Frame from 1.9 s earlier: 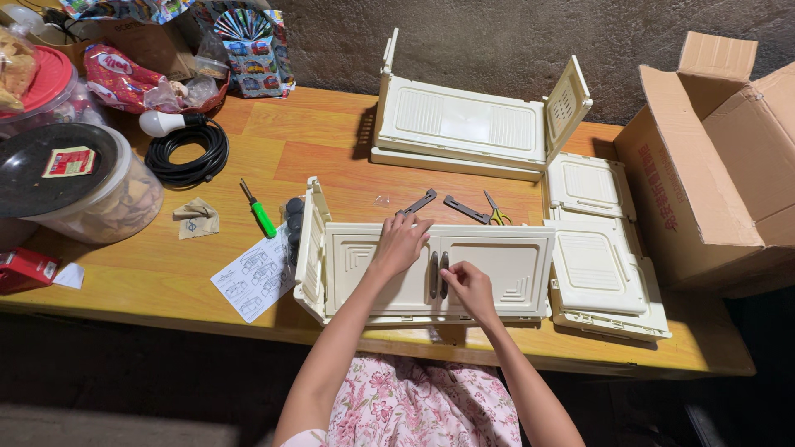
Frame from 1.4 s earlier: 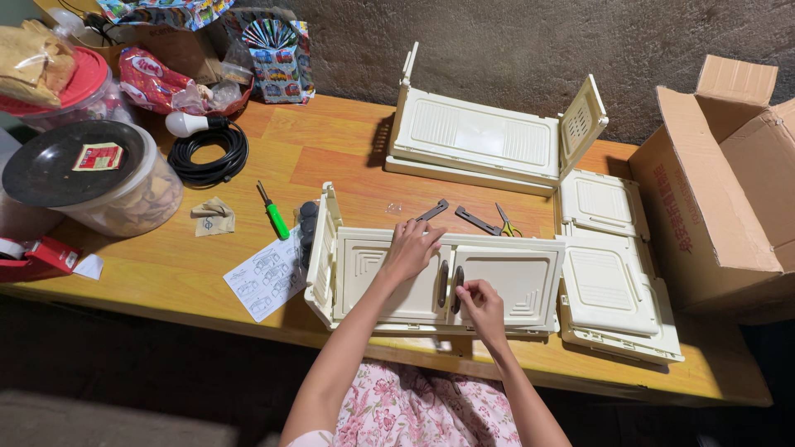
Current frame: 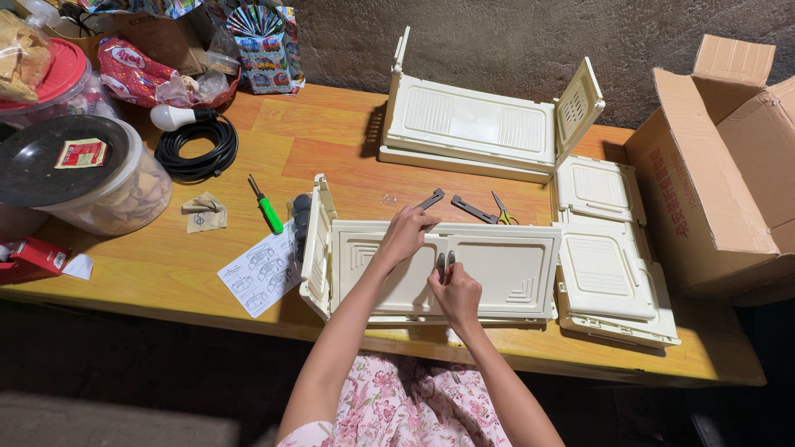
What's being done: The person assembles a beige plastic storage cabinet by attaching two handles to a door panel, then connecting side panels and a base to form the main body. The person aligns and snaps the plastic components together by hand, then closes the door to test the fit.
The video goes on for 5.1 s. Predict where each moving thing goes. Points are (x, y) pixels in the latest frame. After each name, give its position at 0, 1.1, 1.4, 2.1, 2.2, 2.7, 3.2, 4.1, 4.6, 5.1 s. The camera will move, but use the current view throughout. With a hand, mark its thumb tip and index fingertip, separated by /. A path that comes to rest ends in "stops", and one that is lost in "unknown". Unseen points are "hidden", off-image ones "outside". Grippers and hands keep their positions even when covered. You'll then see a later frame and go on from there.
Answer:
beige double-door panel with two dark handles: (445, 272) (444, 270) (444, 273) (443, 272) (444, 272) (442, 270) (446, 279) (458, 304) (445, 269) (435, 264)
left hand: (421, 228)/(438, 220) (427, 224)/(438, 221) (431, 225)/(438, 222) (430, 228)/(439, 221) (431, 228)/(438, 221) (433, 242)/(438, 221) (441, 254)/(439, 233) (459, 282)/(439, 273) (418, 245)/(414, 215) (405, 243)/(399, 224)
right hand: (435, 271)/(448, 276) (438, 268)/(452, 275) (448, 268)/(456, 273) (452, 272)/(454, 274) (452, 271)/(455, 275) (452, 263)/(463, 261) (463, 253)/(480, 233) (475, 285)/(495, 270) (457, 240)/(471, 226) (451, 245)/(454, 226)

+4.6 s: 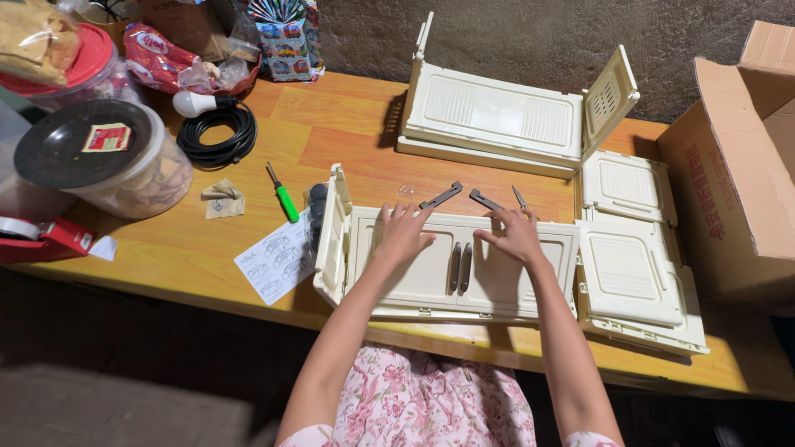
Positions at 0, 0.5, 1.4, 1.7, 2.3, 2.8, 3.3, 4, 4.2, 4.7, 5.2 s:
beige double-door panel with two dark handles: (461, 264) (450, 263) (453, 267) (458, 264) (526, 226) (615, 262) (620, 256) (629, 256) stops
beige cabinet base with hinged panels: (391, 288) (391, 288) (391, 288) (391, 288) (391, 288) (443, 260) stops
left hand: (434, 238)/(430, 208) (421, 236)/(415, 216) (424, 235)/(411, 218) (431, 229)/(419, 208) (485, 215)/(481, 192) (562, 281)/(556, 267) (582, 285)/(576, 289) (445, 242)/(434, 217) (443, 241)/(434, 213) (457, 301)/(447, 252) (462, 308)/(451, 256)
right hand: (474, 235)/(490, 220) (468, 239)/(472, 220) (468, 240)/(479, 224) (478, 237)/(494, 218) (569, 224)/(589, 225) (654, 278)/(669, 290) (640, 272)/(656, 273) (464, 291)/(466, 250) (465, 313)/(460, 268) (493, 306)/(471, 276) (495, 302)/(482, 282)

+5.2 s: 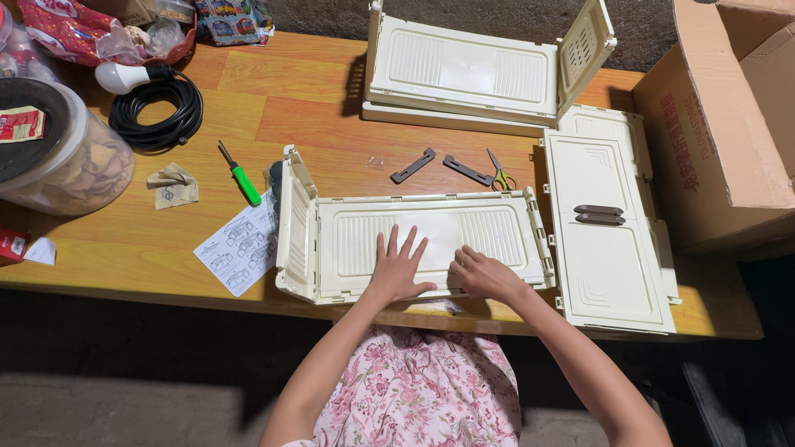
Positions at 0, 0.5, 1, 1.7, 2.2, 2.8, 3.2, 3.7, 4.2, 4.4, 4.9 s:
beige cabinet base with hinged panels: (422, 246) (424, 244) (422, 246) (424, 233) (424, 223) (419, 221) (419, 219) (422, 227) (421, 238) stops
left hand: (437, 291)/(424, 238) (434, 298)/(424, 241) (422, 270)/(429, 237) (418, 173)/(408, 170) (412, 156)/(407, 154) (413, 147)/(405, 143) (416, 143)/(410, 136) (450, 169)/(446, 151) (437, 244)/(442, 230) (437, 273)/(440, 255) (484, 196)/(483, 187)
right hand: (471, 281)/(457, 261) (473, 290)/(463, 270) (503, 255)/(500, 234) (510, 180)/(527, 176) (536, 178)/(575, 153) (531, 183)/(537, 186) (513, 196)/(529, 177) (515, 195)/(525, 182) (565, 234)/(554, 214) (557, 226)/(556, 225) (524, 239)/(537, 231)

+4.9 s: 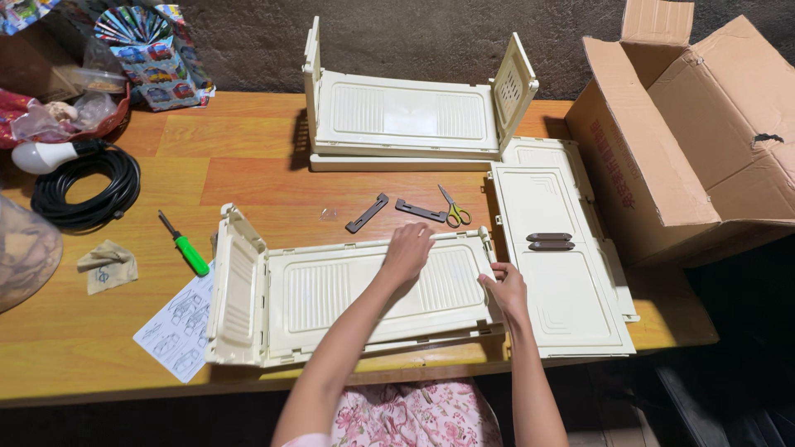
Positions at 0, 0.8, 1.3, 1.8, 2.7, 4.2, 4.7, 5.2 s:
left hand: (434, 241)/(432, 232) (443, 236)/(439, 240) (448, 239)/(440, 243) (447, 238)/(445, 240) (446, 247)/(454, 245) (272, 252)/(279, 229) (294, 268)/(289, 250) (361, 325)/(349, 279)
right hand: (480, 277)/(492, 267) (466, 258)/(478, 239) (466, 255)/(471, 249) (465, 254)/(469, 250) (471, 265)/(468, 253) (324, 274)/(308, 257) (333, 308)/(315, 286) (390, 346)/(371, 309)

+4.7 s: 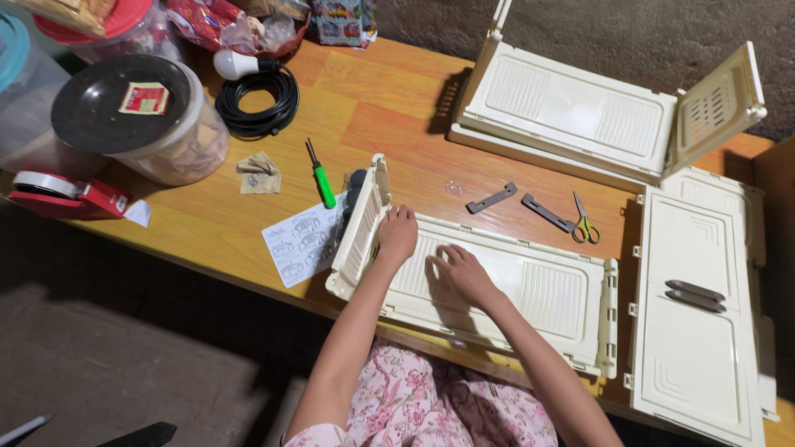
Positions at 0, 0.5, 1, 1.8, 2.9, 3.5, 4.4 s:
left hand: (408, 229)/(408, 210) (460, 306)/(460, 258) (452, 334)/(470, 275) (453, 331)/(468, 272) (471, 330)/(466, 319) (470, 331)/(465, 322) (473, 322)/(468, 320)
right hand: (438, 280)/(428, 254) (483, 337)/(475, 295) (493, 343)/(481, 304) (513, 345)/(510, 312) (515, 339)/(516, 334) (510, 343)/(513, 339) (508, 361)/(518, 348)

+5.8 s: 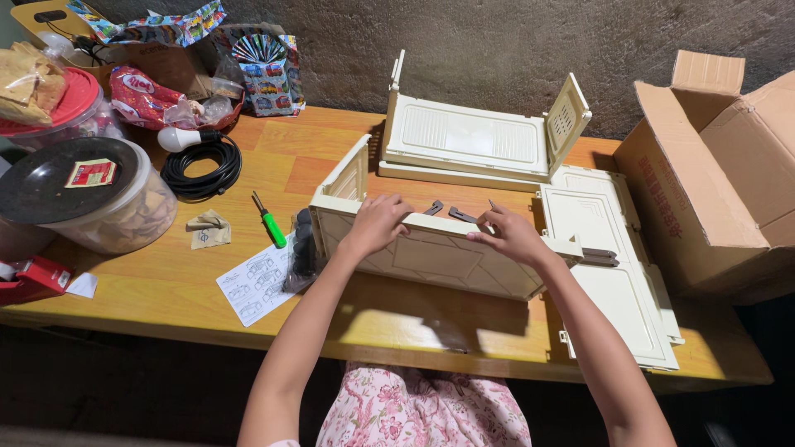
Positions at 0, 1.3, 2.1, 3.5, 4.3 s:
beige cabinet base with hinged panels: (435, 252) (432, 253) (406, 286) (434, 262) (439, 274)
left hand: (407, 231)/(411, 213) (460, 258)/(447, 232) (419, 231)/(408, 242) (465, 235)/(471, 193) (468, 236)/(479, 194)
right hand: (469, 236)/(484, 232) (477, 244)/(474, 250) (422, 282)/(414, 287) (464, 242)/(484, 229) (493, 251)/(470, 234)

